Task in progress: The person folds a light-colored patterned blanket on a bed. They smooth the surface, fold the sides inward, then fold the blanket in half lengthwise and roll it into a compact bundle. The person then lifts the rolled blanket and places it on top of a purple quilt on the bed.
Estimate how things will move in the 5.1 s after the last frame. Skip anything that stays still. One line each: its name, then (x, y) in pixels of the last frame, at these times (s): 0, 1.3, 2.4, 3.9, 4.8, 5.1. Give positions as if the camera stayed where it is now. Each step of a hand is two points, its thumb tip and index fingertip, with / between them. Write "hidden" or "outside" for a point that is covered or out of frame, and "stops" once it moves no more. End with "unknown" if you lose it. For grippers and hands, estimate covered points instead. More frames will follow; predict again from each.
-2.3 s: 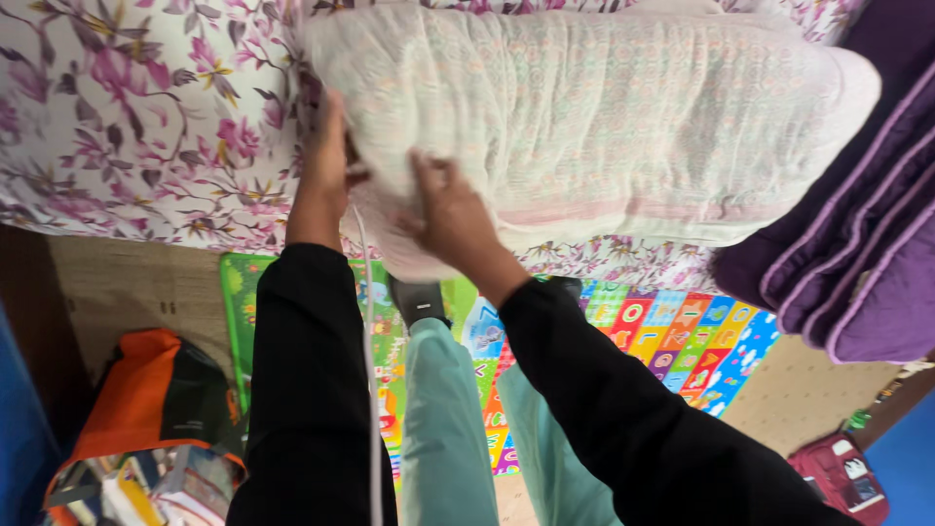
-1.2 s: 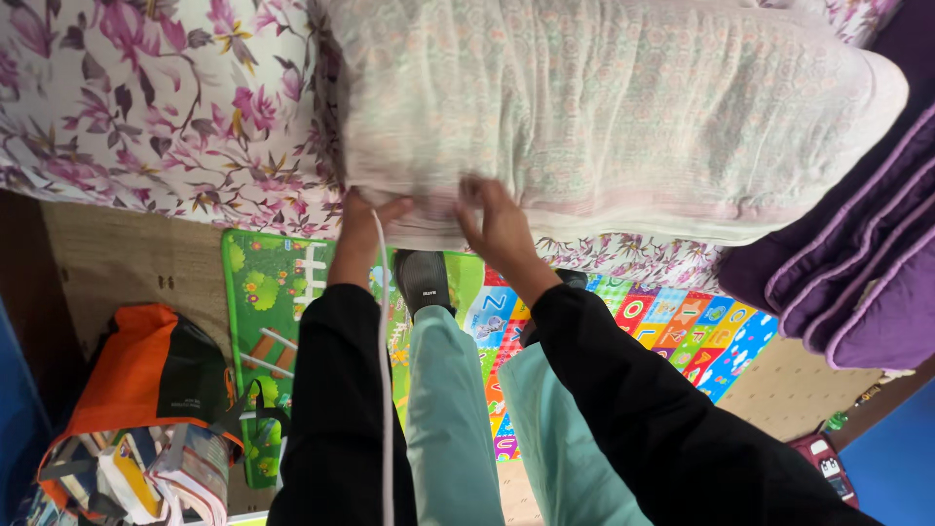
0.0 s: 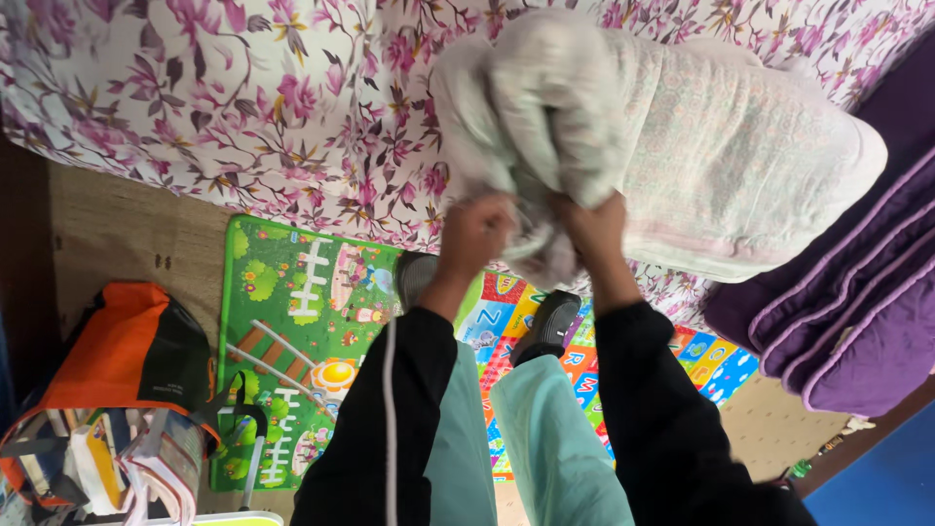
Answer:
light patterned blanket: (657, 146) (610, 163) (602, 160) (739, 165) (766, 184) (745, 176)
left hand: (504, 211)/(494, 191) (393, 136)/(379, 103) (452, 177)/(451, 143) (782, 200)/(813, 158) (817, 189)/(814, 166) (771, 230)/(772, 211)
right hand: (553, 195)/(567, 181) (495, 254)/(511, 241) (456, 190)/(460, 154) (696, 248)/(699, 240) (758, 265)/(758, 248) (775, 243)/(750, 224)

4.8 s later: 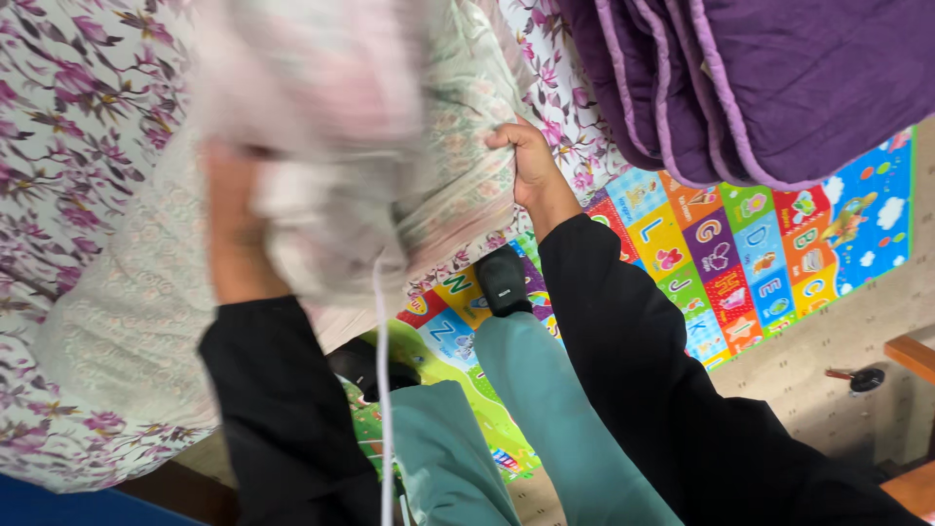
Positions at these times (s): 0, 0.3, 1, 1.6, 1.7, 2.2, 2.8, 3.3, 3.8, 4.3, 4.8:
light patterned blanket: (278, 183) (265, 195) (298, 162) (304, 157) (312, 152) (282, 166) (320, 151) (295, 194) (260, 182) (273, 199) (288, 186)
left hand: (295, 142)/(290, 104) (388, 160)/(386, 125) (416, 91)/(398, 88) (272, 90)/(260, 49) (278, 106)/(259, 55) (365, 67)/(353, 49) (464, 124)/(399, 80) (437, 93)/(435, 85) (430, 132)/(373, 128) (385, 246)/(359, 222) (389, 170)/(352, 145)
right hand: (495, 140)/(483, 117) (475, 107)/(436, 116) (460, 166)/(465, 153) (445, 141)/(467, 107) (454, 137)/(464, 103) (485, 93)/(519, 28) (583, 56)/(550, 50) (482, 137)/(496, 76) (455, 194)/(423, 189) (452, 42)/(461, 2) (457, 1)/(447, 2)

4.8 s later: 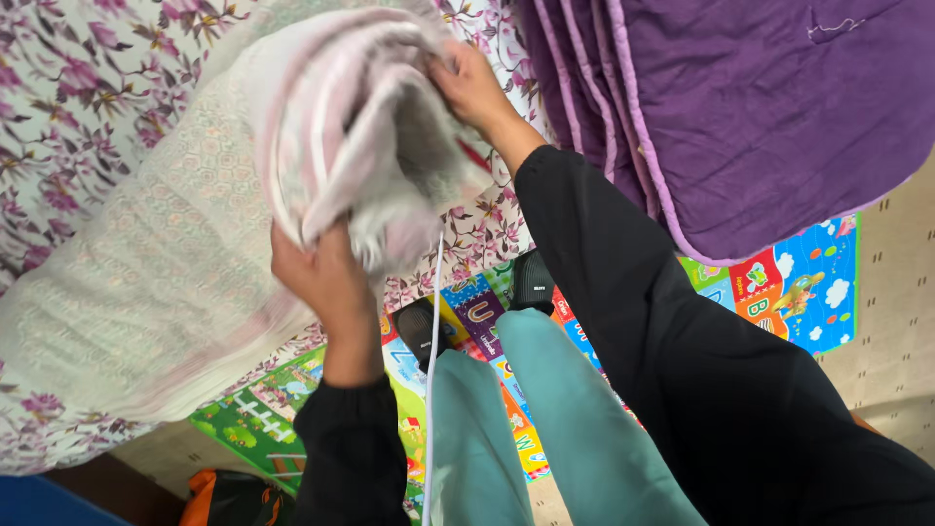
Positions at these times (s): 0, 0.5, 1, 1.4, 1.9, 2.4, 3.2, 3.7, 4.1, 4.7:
light patterned blanket: (248, 205) (264, 133) (279, 174) (277, 173) (222, 168) (206, 211) (238, 206) (261, 216) (276, 206) (289, 202)
left hand: (335, 205)/(305, 179) (279, 136)/(249, 114) (471, 114)/(401, 32) (424, 86)/(414, 79) (454, 91)/(419, 13) (277, 202)/(234, 175) (281, 194)/(248, 181) (386, 240)/(373, 222) (390, 195)/(363, 180) (407, 174)/(384, 160)
right hand: (432, 61)/(426, 60) (433, 105)/(432, 76) (478, 121)/(479, 114) (486, 116)/(489, 111) (358, 185)/(356, 151) (344, 211)/(333, 195) (502, 122)/(497, 94) (452, 133)/(451, 137) (488, 57)/(492, 63) (430, 156)/(446, 136)

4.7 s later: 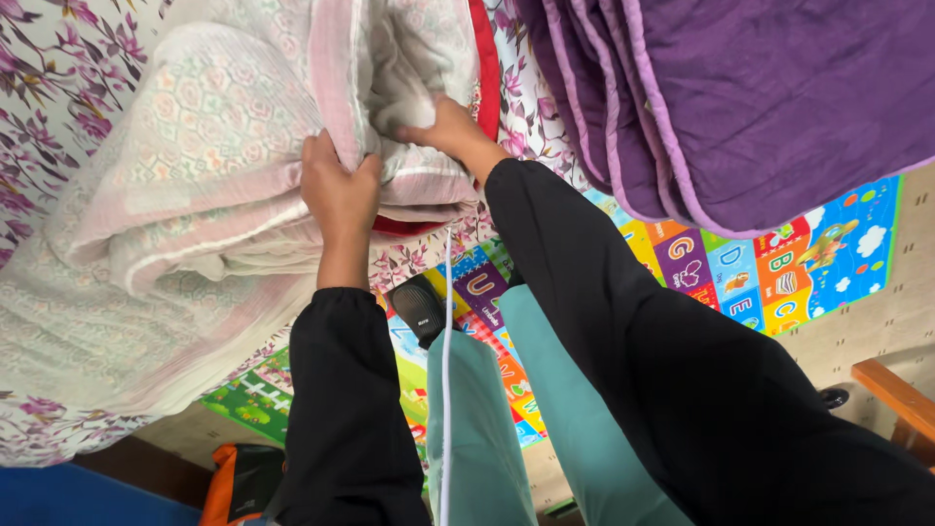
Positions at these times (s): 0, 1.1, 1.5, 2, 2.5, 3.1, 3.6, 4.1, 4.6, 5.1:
light patterned blanket: (241, 197) (246, 168) (229, 179) (207, 192) (203, 175) (235, 176) (212, 186) (197, 213) (182, 228) (226, 200)
left hand: (370, 157)/(342, 142) (414, 116)/(396, 86) (447, 166)/(424, 149) (370, 108)/(369, 111) outside (373, 11)/outside (208, 237)/(213, 246) (216, 208)/(230, 194) (348, 150)/(309, 94) (336, 92)/(213, 54)
right hand: (403, 127)/(421, 101) (451, 142)/(454, 126) (427, 54)/(458, 17) (414, 93)/(413, 45) (433, 109)/(430, 84) (458, 97)/(480, 55) (396, 106)/(424, 42) (350, 141)/(333, 91) (457, 129)/(448, 122) (466, 110)/(473, 90)

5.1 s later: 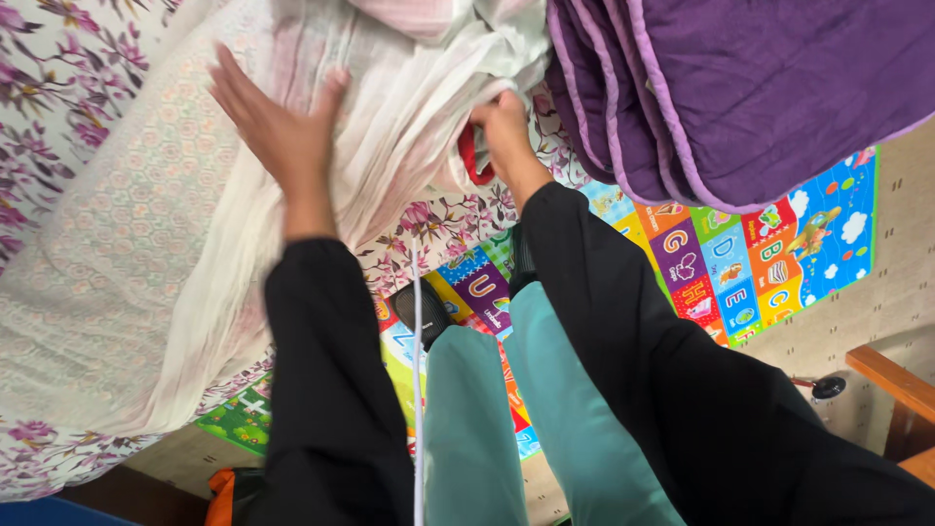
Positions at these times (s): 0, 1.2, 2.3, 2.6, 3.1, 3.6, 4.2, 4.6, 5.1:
light patterned blanket: (234, 197) (247, 166) (264, 167) (234, 198) (222, 199) (227, 182) (237, 172) (238, 172) (247, 167)
left hand: (342, 85)/(221, 49) (448, 63)/(433, 30) (184, 128)/(88, 12) (315, 275)/(299, 187) (499, 242)/(502, 169) (419, 160)/(352, 101) (356, 185)/(319, 148) (377, 181)/(356, 147) (358, 119)/(351, 91)
right hand: (467, 102)/(472, 84) (477, 151)/(485, 117) (410, 168)/(393, 149) (432, 42)/(376, 77) outside (453, 73)/(491, 1) (466, 92)/(456, 54) (465, 129)/(477, 85) (466, 132)/(486, 125)

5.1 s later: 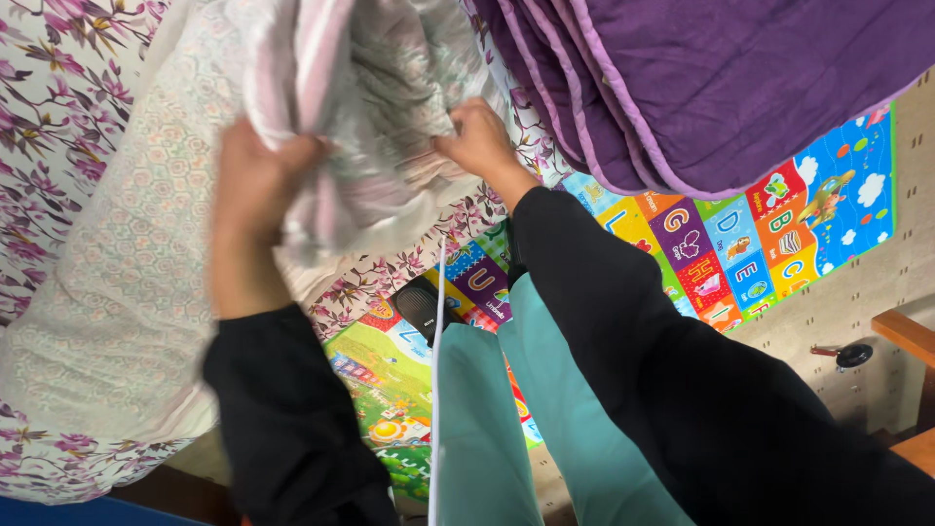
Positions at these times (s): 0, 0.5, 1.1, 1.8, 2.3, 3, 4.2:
light patterned blanket: (219, 197) (233, 190) (259, 179) (258, 158) (215, 183) (192, 217) (207, 200)
left hand: (311, 146)/(305, 117) (391, 134)/(342, 98) (428, 120)/(367, 112) (321, 165)/(306, 127) (353, 201)/(291, 171) (409, 274)/(396, 252) (421, 154)/(382, 128)
right hand: (438, 135)/(458, 127) (409, 137)/(394, 125) (443, 164)/(434, 135) (481, 122)/(483, 104) (403, 141)/(378, 145) (302, 81)/(362, 49) (469, 72)/(462, 70)

